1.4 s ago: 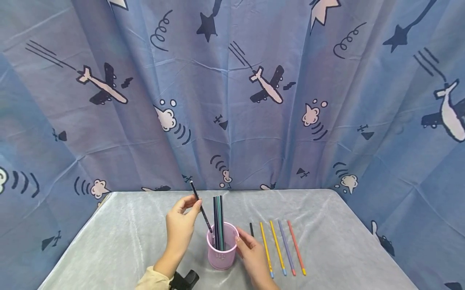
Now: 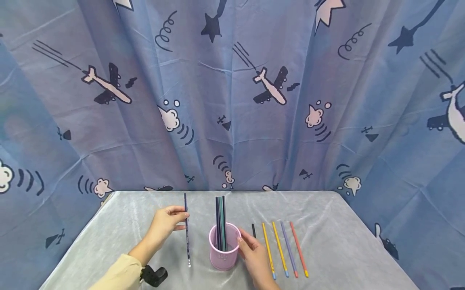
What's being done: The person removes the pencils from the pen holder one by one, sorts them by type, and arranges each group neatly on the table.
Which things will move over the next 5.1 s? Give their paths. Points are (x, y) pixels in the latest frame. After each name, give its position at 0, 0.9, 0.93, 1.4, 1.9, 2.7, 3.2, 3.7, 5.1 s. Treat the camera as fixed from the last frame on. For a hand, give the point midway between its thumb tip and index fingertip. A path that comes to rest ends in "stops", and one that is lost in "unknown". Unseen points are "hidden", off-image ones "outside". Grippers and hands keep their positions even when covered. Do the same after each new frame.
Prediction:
dark blue patterned pencil: (187, 230) (192, 253) stops
left hand: (197, 211) (205, 236) (205, 236) (204, 238) (204, 240) (208, 217) (219, 211) (227, 211) (225, 200)

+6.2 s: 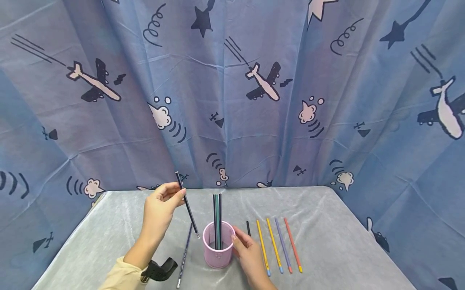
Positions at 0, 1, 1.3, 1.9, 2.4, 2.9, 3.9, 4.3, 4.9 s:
dark navy pencil: (188, 205) (179, 230) (178, 239) (174, 252) (174, 253) (173, 254) (172, 261) stops
left hand: (192, 188) (192, 209) (193, 216) (191, 229) (189, 233) (189, 235) (206, 212) (218, 209) (224, 209)

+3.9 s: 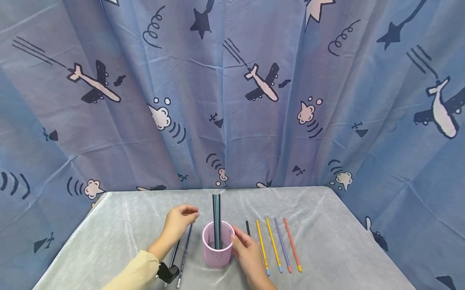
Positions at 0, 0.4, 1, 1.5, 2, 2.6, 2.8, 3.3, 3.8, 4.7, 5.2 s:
dark striped pencil: (214, 222) (214, 222) (214, 222) (213, 221) (209, 206) (185, 194) (177, 198) (171, 226) (168, 245) (162, 253) (163, 254)
left hand: (206, 211) (218, 209) (223, 208) (221, 207) (215, 192) (191, 179) (184, 182) (183, 205) (185, 222) (180, 233) (180, 235)

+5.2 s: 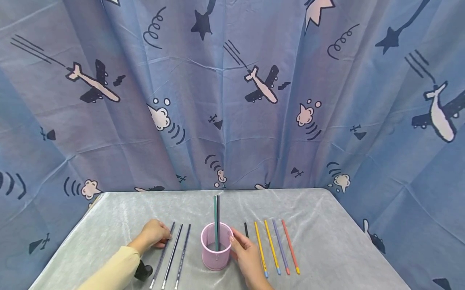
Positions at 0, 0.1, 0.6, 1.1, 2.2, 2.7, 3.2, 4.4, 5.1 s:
teal green pencil: (216, 223) (216, 223) (216, 223) (216, 223) (216, 223) (211, 214) (204, 204) (165, 230) (154, 249)
left hand: (179, 236) (178, 237) (196, 213) (216, 209) (224, 208) (219, 195) (208, 185) (179, 207) (173, 226)

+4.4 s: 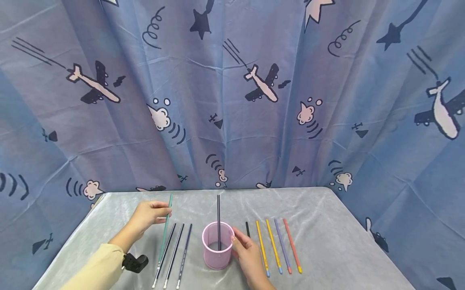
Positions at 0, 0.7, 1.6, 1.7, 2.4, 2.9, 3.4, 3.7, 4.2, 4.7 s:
teal green pencil: (166, 230) (155, 248) (153, 253) (153, 254) (164, 235) stops
black striped pencil: (219, 222) (219, 222) (219, 222) (219, 222) (219, 222) (219, 222) (219, 222) (219, 222) (218, 217) (207, 201)
left hand: (180, 207) (175, 226) (171, 233) (170, 234) (199, 209) (219, 206) (227, 208) (228, 209) (228, 201) (215, 185)

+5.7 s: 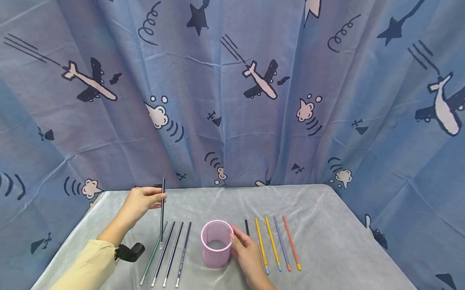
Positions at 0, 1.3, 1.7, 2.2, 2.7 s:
black striped pencil: (162, 213) (145, 247) (145, 250) stops
left hand: (175, 194) (164, 225) (164, 230) (162, 231) (161, 227)

